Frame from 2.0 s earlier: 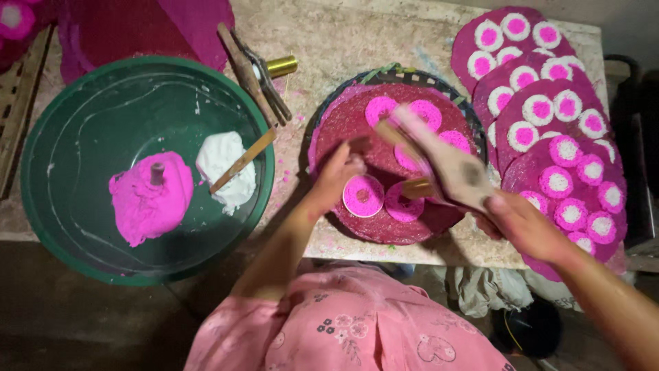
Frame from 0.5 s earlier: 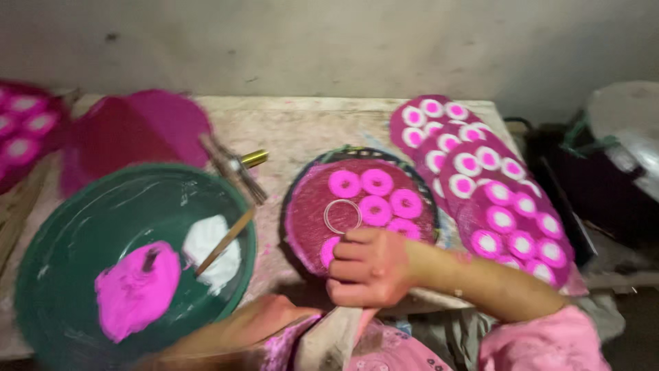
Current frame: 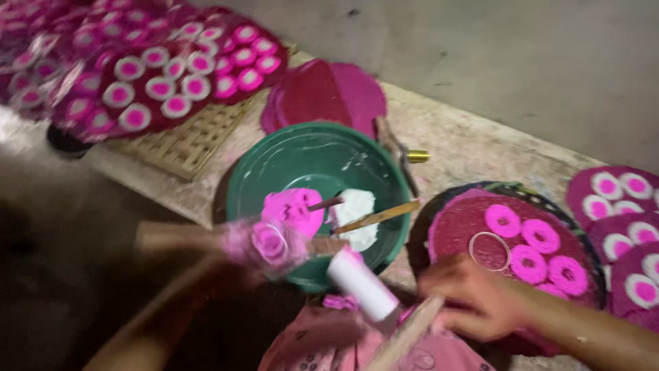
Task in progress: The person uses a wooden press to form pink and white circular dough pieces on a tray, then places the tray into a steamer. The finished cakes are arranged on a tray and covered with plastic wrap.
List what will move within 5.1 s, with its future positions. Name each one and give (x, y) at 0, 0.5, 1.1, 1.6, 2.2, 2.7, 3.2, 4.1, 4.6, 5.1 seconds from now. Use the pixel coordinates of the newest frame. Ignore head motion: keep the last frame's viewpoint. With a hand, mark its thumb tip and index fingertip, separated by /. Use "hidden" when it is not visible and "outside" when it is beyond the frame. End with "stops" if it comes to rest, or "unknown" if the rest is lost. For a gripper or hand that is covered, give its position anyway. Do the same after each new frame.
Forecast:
pink-stained wooden dough press: (304, 260) (238, 189) (230, 191) (236, 193) (270, 198) (260, 194) (252, 195) (240, 159) (226, 150) (262, 196)
dark wooden spatula with pink tip: (325, 204) (311, 206) (305, 185) hidden hidden (352, 167) (351, 179) (288, 215) stops
left hand: (270, 285)/(299, 269) (249, 212)/(253, 207) (249, 195)/(238, 183) (257, 200)/(249, 186) (297, 212)/(288, 182) (275, 203)/(271, 180) (273, 203)/(274, 186) (256, 166)/(234, 137) (241, 155)/(227, 138) (285, 216)/(269, 176)
right hand: (432, 332)/(435, 311) (331, 210)/(324, 192) (331, 218)/(319, 194) (306, 231)/(309, 229) (307, 212)/(303, 194) (336, 183)/(321, 175) (334, 206)/(320, 188) (303, 225)/(289, 205) (306, 222)/(295, 208) (334, 163)/(329, 141)

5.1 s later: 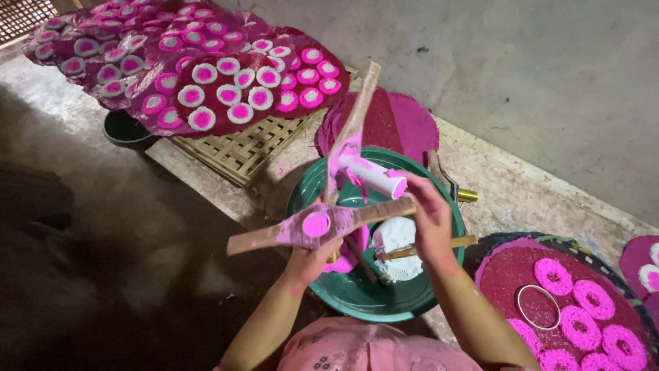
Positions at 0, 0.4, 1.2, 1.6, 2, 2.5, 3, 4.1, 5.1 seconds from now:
pink-stained wooden dough press: (321, 214) (336, 232) (404, 262) (453, 339) outside outside outside (584, 283) (591, 296)
thin white ring mold: (537, 307) (537, 307) (537, 307) (537, 307) (537, 307) (549, 305) (549, 305) (556, 295) (553, 300)
left hand: (342, 237)/(329, 196) (356, 244)/(353, 220) (374, 308)/(398, 294) (451, 353)/(454, 324) outside/(533, 365) (547, 297)/(554, 276) (555, 284)/(551, 273) (518, 207)/(526, 213) (533, 222)/(546, 224)
right hand: (406, 196)/(404, 174) (375, 192)/(367, 176) (479, 243)/(423, 191) outside outside outside outside (626, 315)/(603, 351) (627, 331)/(614, 369)

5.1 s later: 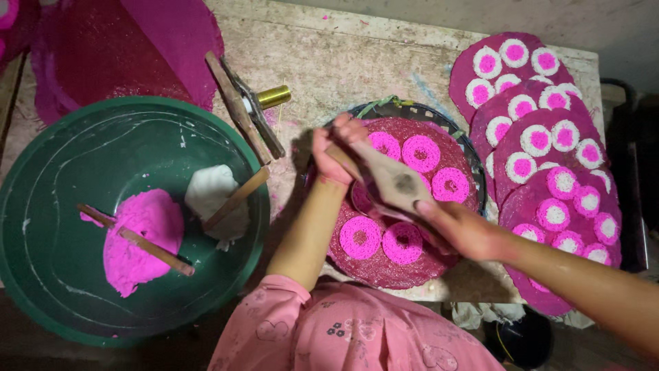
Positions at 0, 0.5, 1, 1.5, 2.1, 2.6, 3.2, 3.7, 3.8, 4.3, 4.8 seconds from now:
pink-stained wooden dough press: (394, 183) (522, 217) (558, 251) (533, 246) (487, 239) (387, 219) (377, 206) (356, 207) (362, 211) (474, 219) (506, 243)
thin white ring mold: (371, 198) (373, 198) (342, 170) (341, 203) (350, 232) (347, 249) (347, 249) (347, 249) (348, 247) (351, 238) (351, 239)
round dark basket tray with red mesh liner: (397, 194) (397, 194) (397, 194) (401, 207) (400, 208) (403, 217) stops
left hand: (324, 125)/(334, 123) (378, 223)/(365, 166) (350, 191)/(327, 132) (329, 228)/(302, 198) (352, 253)/(329, 207) (295, 167)/(322, 177) (302, 167)/(312, 175) (284, 165)/(293, 174) (292, 171)/(301, 181) (352, 254)/(342, 198) (352, 254)/(345, 206)
right hand: (427, 205)/(429, 237) (564, 276)/(498, 241) (597, 326)/(511, 267) (565, 317)/(499, 269) (523, 303)/(464, 261) (425, 240)/(415, 269) (403, 235)/(408, 236) (383, 234)/(386, 238) (389, 234)/(400, 246) (516, 264)/(483, 269) (534, 304)/(477, 271)

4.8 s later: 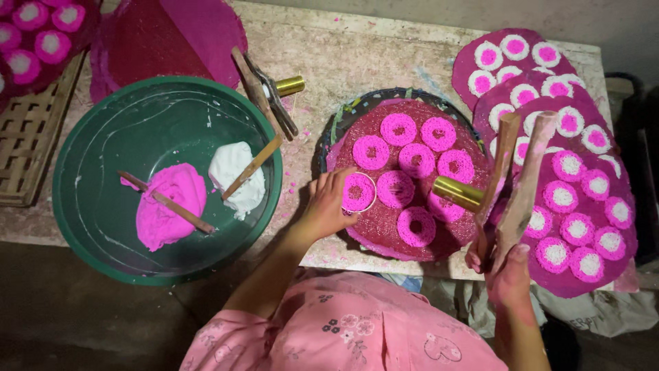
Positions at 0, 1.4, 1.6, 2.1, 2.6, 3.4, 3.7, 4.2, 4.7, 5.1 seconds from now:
pink-stained wooden dough press: (505, 201) (310, 63) stops
white-stained wooden dough press: (266, 93) (257, 90) (266, 91) (387, 92) (384, 175) (373, 172) (417, 165) (413, 161) (277, 249) (236, 326)
thin white ring mold: (356, 193) (178, 206) (272, 221) (298, 224) (321, 230) stops
left hand: (358, 214)/(351, 166) (185, 234)/(112, 196) (250, 260)/(233, 202) (306, 259)/(296, 212) (314, 110)/(326, 122) (316, 112)/(323, 122) (363, 98)/(369, 118) (369, 102)/(369, 122) (320, 251)/(323, 242) (211, 327)/(231, 305)
right hand: (529, 246)/(476, 228) (247, 102)/(271, 71) (264, 109)/(280, 91) (418, 134)/(402, 167) (424, 183)/(421, 211) (404, 181)/(406, 199) (451, 178)/(449, 188) (437, 179)/(443, 185) (334, 282)/(352, 220) (237, 346)/(259, 305)

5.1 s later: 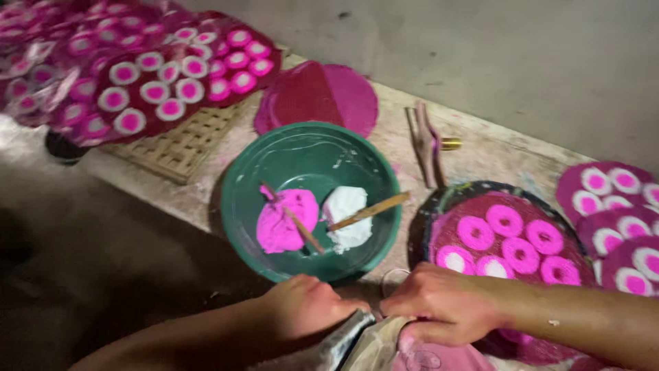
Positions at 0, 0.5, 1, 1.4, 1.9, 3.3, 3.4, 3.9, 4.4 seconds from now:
white-stained wooden dough press: (366, 340) (272, 231) (277, 201) (248, 220) (272, 235) (290, 211) (299, 214) (287, 206) (304, 211)
light bamboo spatula: (369, 211) (369, 211) (369, 211) (362, 213) (352, 234) (332, 206) stops
left hand: (344, 332)/(362, 320) (246, 249)/(276, 238) (280, 228)/(285, 224) (265, 240)/(266, 232) (291, 235)/(289, 219) (311, 225)/(308, 212) (314, 223)/(308, 200) (307, 214)/(298, 185) (317, 221)/(311, 193)
right hand: (404, 350)/(407, 325) (365, 203)/(355, 189) (350, 202)/(304, 185) (364, 214)/(358, 204) (356, 229)/(355, 224) (384, 215)/(361, 204) (389, 214)/(354, 202) (382, 217)/(346, 199) (338, 224)/(328, 215)

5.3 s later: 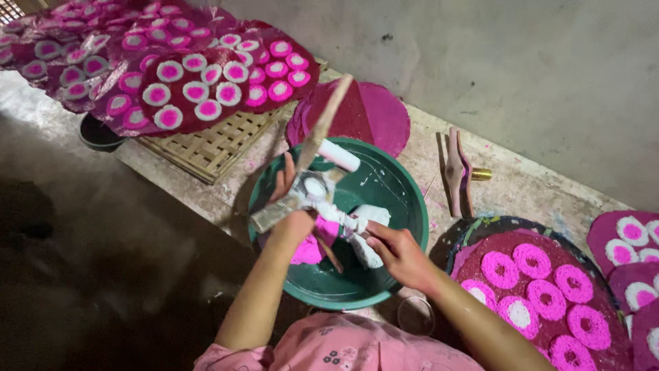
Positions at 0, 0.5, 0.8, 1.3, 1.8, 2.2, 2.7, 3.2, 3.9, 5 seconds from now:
white-stained wooden dough press: (309, 188) (393, 222) (384, 258) (387, 288) (645, 324) outside (555, 348) (526, 313) (575, 342) outside
light bamboo spatula: (360, 229) (383, 227) stops
round dark basket tray with red mesh liner: (535, 299) (535, 299) (535, 299) (535, 299) (518, 302) (504, 302) (538, 304) stops
left hand: (326, 195)/(290, 154) (364, 262)/(388, 255) (374, 288)/(385, 255) (403, 285)/(419, 277) (456, 324)/(438, 265) (436, 278)/(431, 246) (491, 255)/(539, 246) (473, 236)/(484, 241) (524, 254)/(538, 253) (453, 316)/(429, 273)
right hand: (371, 240)/(363, 225) (429, 213)/(437, 158) (450, 257)/(450, 198) (425, 321)/(434, 257) outside/(588, 335) outside outside (559, 354)/outside outside outside

